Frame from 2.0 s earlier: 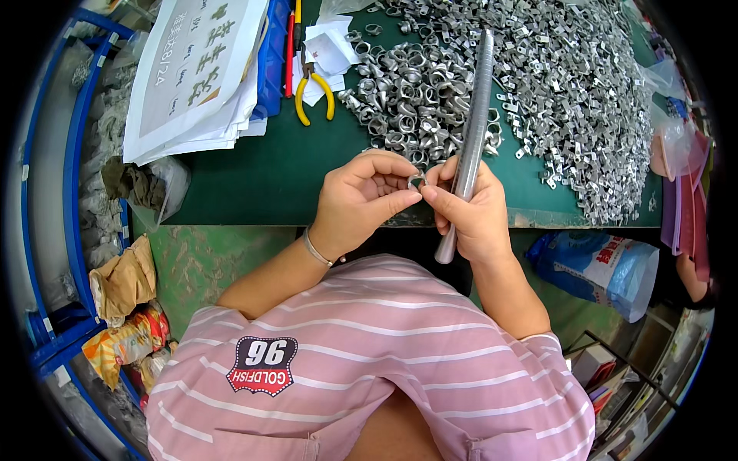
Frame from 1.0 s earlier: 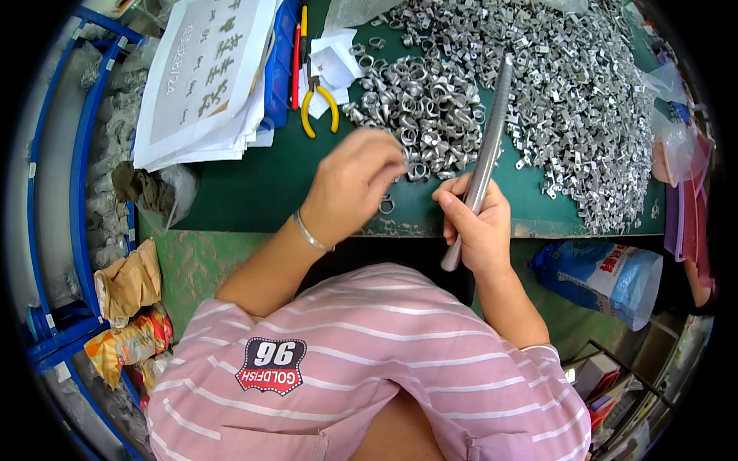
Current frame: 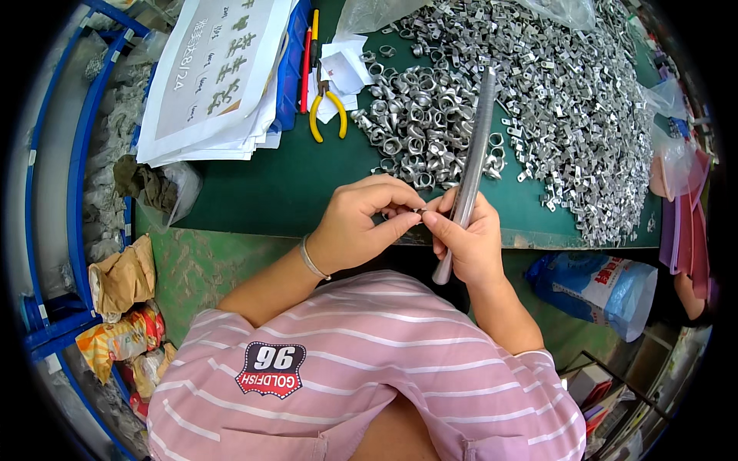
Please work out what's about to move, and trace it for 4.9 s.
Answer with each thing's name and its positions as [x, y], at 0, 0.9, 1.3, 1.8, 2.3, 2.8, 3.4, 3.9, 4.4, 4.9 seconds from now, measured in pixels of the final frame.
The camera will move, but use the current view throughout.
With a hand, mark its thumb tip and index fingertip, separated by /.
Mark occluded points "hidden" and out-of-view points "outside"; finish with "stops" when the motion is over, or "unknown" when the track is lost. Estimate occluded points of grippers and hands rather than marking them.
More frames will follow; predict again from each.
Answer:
tapered metal ring sizing stick: [472, 175] [495, 179] [494, 181] [459, 181] [459, 182] [459, 181] [462, 180] [465, 176] [470, 179] [475, 183]
silver metal ring: [389, 211] [389, 211] [390, 213] [411, 214] [416, 219] [404, 218] [286, 168] stops
silver metal ring: [420, 212] [297, 167] stops
silver metal ring: hidden hidden hidden hidden hidden hidden hidden [414, 217] [419, 219] [402, 193]
left hand: [412, 217]/[416, 205] [294, 167]/[295, 157] [397, 217]/[397, 198] [411, 227]/[419, 201] [415, 237]/[419, 207] [406, 231]/[406, 204] [376, 185]/[375, 169] [407, 225]/[410, 204] [407, 228]/[406, 208] [396, 201]/[405, 184]
right hand: [428, 212]/[443, 208] [461, 198]/[467, 200] [460, 199]/[465, 201] [422, 215]/[436, 212] [426, 220]/[438, 216] [425, 220]/[439, 215] [429, 217]/[440, 214] [427, 213]/[441, 201] [429, 218]/[445, 206] [450, 205]/[451, 207]

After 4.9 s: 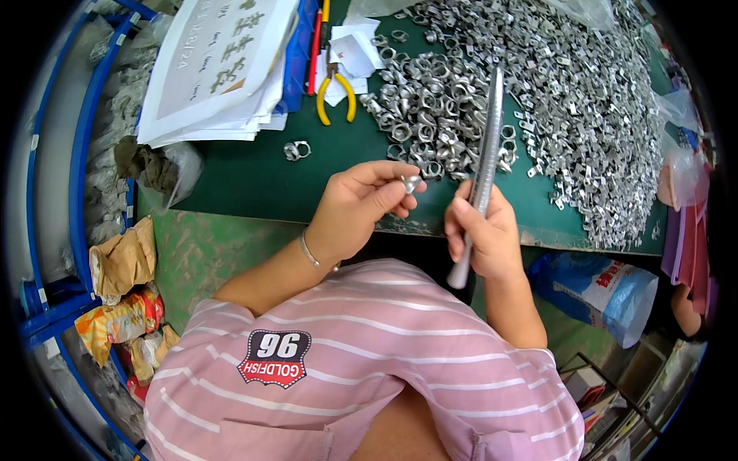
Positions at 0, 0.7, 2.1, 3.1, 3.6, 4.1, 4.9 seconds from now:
tapered metal ring sizing stick: [485, 176] [422, 204] [471, 198] [484, 156] [476, 148] [426, 196] [419, 219]
silver metal ring: [411, 182] [358, 141] hidden [380, 206] [378, 207] hidden hidden
silver metal ring: hidden hidden [403, 178] [427, 203] [429, 210] [369, 144] [398, 202]
left hand: [403, 190]/[413, 173] [338, 147]/[355, 127] [399, 183]/[403, 170] [415, 212]/[420, 189] [416, 207]/[422, 200] [351, 150]/[370, 129] [395, 221]/[400, 193]
right hand: [459, 197]/[460, 200] [439, 254]/[442, 216] [475, 239]/[471, 207] [433, 216]/[456, 179] [433, 216]/[453, 183] [458, 238]/[447, 219] [451, 242]/[430, 228]

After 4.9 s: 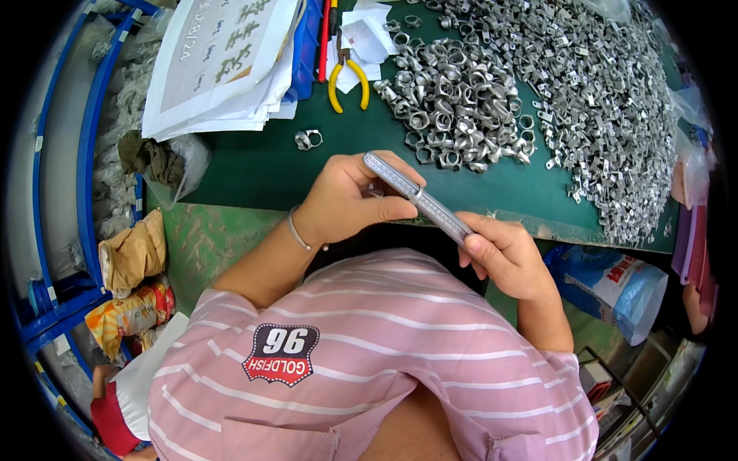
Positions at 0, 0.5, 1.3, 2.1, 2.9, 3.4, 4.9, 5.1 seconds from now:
tapered metal ring sizing stick: [436, 211] [491, 188] [489, 141] [442, 199] [498, 191] [490, 178] [443, 192] [438, 198]
silver metal ring: hidden hidden [451, 192] [412, 162] hidden hidden hidden hidden
silver metal ring: hidden hidden hidden hidden hidden [443, 172] [404, 144] [413, 175]
handful of silver rings: hidden hidden [412, 192] [377, 160] [351, 128] [403, 170] [368, 145] [377, 167]
left hand: [412, 213]/[417, 184] [423, 164]/[418, 155] [445, 204]/[436, 190] [407, 175]/[412, 146] [368, 115]/[379, 111] [433, 179]/[430, 169] [388, 157]/[402, 134] [411, 195]/[416, 160]
right hand: [469, 235]/[447, 220] [516, 221]/[493, 204] [447, 211]/[468, 169] [477, 231]/[462, 218] [515, 219]/[496, 205] [489, 212]/[481, 195] [476, 230]/[461, 214] [471, 234]/[455, 216]

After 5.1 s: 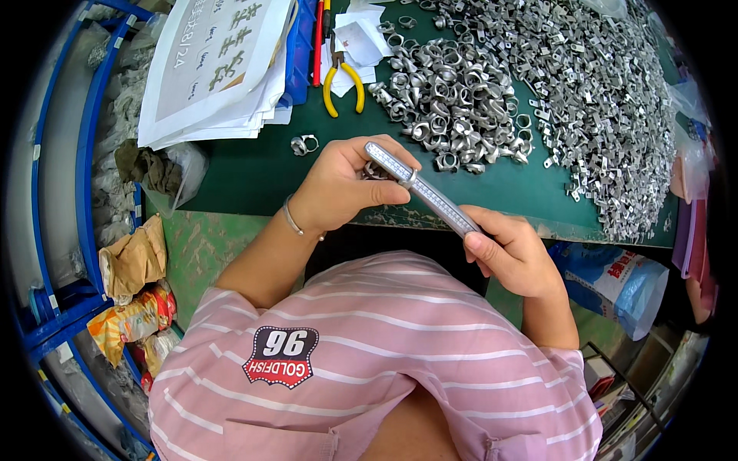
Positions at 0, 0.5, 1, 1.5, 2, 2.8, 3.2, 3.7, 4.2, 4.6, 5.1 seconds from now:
tapered metal ring sizing stick: [436, 201] [433, 206] [438, 209] [498, 189] [484, 170] [502, 152] [503, 148] [501, 157] [496, 157] [483, 164] [433, 188]
silver metal ring: [411, 179] [413, 189] [424, 196] hidden hidden hidden hidden hidden hidden hidden hidden
silver metal ring: hidden hidden hidden [423, 129] [441, 169] [445, 188] [446, 192] [447, 188] [446, 208] [408, 148] [416, 165]
handful of silver rings: [374, 171] [376, 184] [385, 189] [403, 128] [395, 172] [390, 186] [396, 191] [392, 189] [406, 195] [383, 179] [379, 165]
left hand: [409, 199]/[413, 163] [410, 213]/[413, 181] [419, 208]/[424, 186] [418, 135]/[414, 121] [427, 173]/[430, 159] [425, 185]/[433, 179] [429, 192]/[437, 189] [426, 185]/[433, 186] [439, 206]/[438, 192] [393, 137]/[402, 139] [408, 160]/[412, 147]
right hand: [470, 236]/[453, 218] [469, 242]/[456, 222] [469, 245]/[456, 222] [510, 218]/[495, 196] [468, 191]/[464, 175] [454, 199]/[474, 162] [448, 206]/[473, 165] [458, 195]/[473, 166] [451, 198]/[469, 169] [472, 195]/[467, 174] [451, 232]/[451, 197]

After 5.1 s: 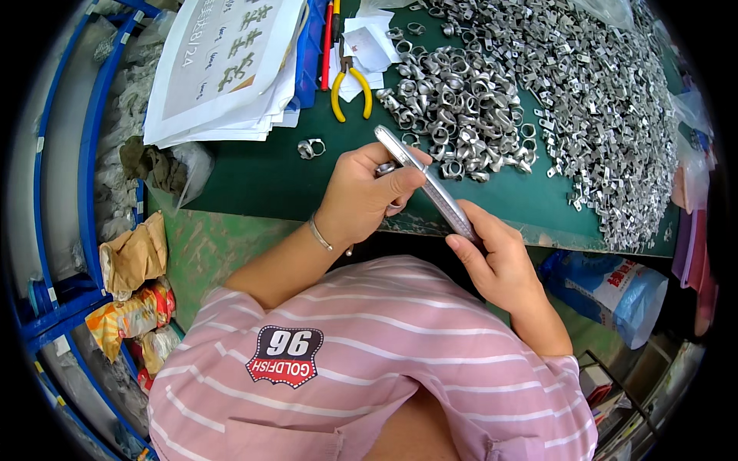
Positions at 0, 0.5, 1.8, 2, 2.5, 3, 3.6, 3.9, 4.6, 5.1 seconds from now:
tapered metal ring sizing stick: [438, 196] [464, 193] [500, 177] [509, 166] [526, 169] [521, 172] [518, 157] [515, 158] [469, 176] [439, 199]
silver metal ring: hidden hidden [460, 205] [458, 205] [324, 160] stops
silver metal ring: hidden hidden hidden hidden hidden [415, 130] [452, 188] [447, 184] [397, 131] [404, 156]
handful of silver rings: [386, 172] [334, 134] [415, 206] [412, 200] [297, 166] [388, 129] [414, 210] [408, 182] [373, 172] [370, 154]
left hand: [415, 168]/[419, 155] [328, 89]/[349, 86] [448, 222]/[450, 200] [444, 214]/[445, 201] [323, 157]/[314, 151] [407, 130]/[405, 118] [442, 182]/[445, 191] [446, 192]/[444, 173] [382, 125]/[408, 120] [401, 163]/[407, 149]
right hand: [455, 239]/[455, 205] [478, 243]/[474, 214] [468, 207]/[476, 177] [465, 204]/[481, 175] [484, 203]/[498, 179] [482, 206]/[493, 182] [463, 202]/[485, 173] [463, 203]/[484, 176] [481, 220]/[475, 194] [469, 237]/[452, 219]

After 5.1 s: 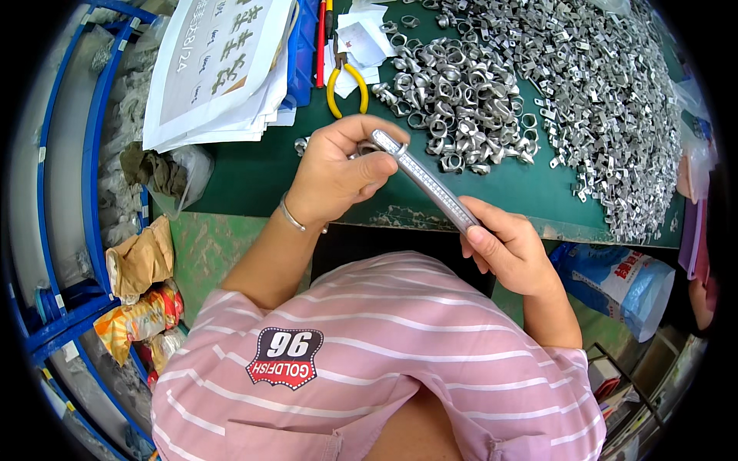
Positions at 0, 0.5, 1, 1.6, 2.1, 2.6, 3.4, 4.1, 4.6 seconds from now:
tapered metal ring sizing stick: [438, 194] [431, 199] [503, 190] [493, 152] [505, 147] [450, 181] [441, 185] [429, 190] hidden
silver metal ring: [400, 151] [417, 186] hidden hidden hidden hidden hidden hidden hidden
silver metal ring: hidden hidden hidden [455, 194] [449, 197] [396, 136] [398, 135] [421, 179] hidden
handful of silver rings: [366, 150] [379, 183] [389, 116] [414, 186] [421, 216] [373, 146] [367, 138] [378, 177] [412, 62]
left hand: [397, 158]/[403, 144] [422, 205]/[416, 177] [403, 117]/[403, 107] [445, 204]/[440, 175] [443, 186]/[450, 210] [402, 143]/[408, 124] [396, 138]/[398, 119] [421, 190]/[420, 171] [404, 17]/[429, 24]
right hand: [470, 232]/[453, 213] [463, 236]/[446, 209] [518, 219]/[503, 190] [464, 194]/[472, 160] [455, 206]/[476, 170] [462, 231]/[465, 203] [461, 235]/[463, 200] [454, 242]/[452, 203] [614, 39]/[633, 46]

